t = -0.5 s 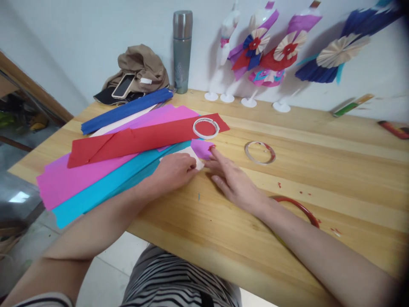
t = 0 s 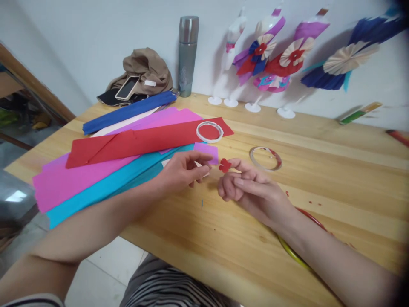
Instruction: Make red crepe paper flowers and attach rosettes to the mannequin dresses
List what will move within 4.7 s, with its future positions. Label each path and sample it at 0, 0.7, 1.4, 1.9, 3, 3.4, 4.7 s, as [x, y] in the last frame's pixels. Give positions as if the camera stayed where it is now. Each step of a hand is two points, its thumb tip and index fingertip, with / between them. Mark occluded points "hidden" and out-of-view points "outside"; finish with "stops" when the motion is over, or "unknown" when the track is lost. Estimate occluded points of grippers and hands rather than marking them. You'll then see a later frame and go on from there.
small red crepe paper flower: [224, 165] [220, 182] stops
left hand: [213, 168]/[215, 161] [222, 184]/[215, 187] [225, 189]/[212, 195] [220, 183]/[211, 193] [219, 184]/[216, 195] [216, 183]/[215, 191] [219, 187]/[214, 191]
right hand: [232, 178]/[227, 168] [222, 183]/[223, 185] [218, 185]/[220, 187] [218, 185]/[219, 187] [215, 189]/[222, 193] [217, 185]/[222, 191] [219, 184]/[223, 190]

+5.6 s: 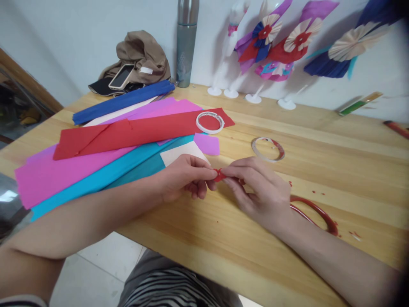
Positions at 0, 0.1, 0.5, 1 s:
right hand: [226, 178]/[217, 176] [226, 176]/[218, 172] [222, 173]/[219, 174] [216, 176]/[226, 182]

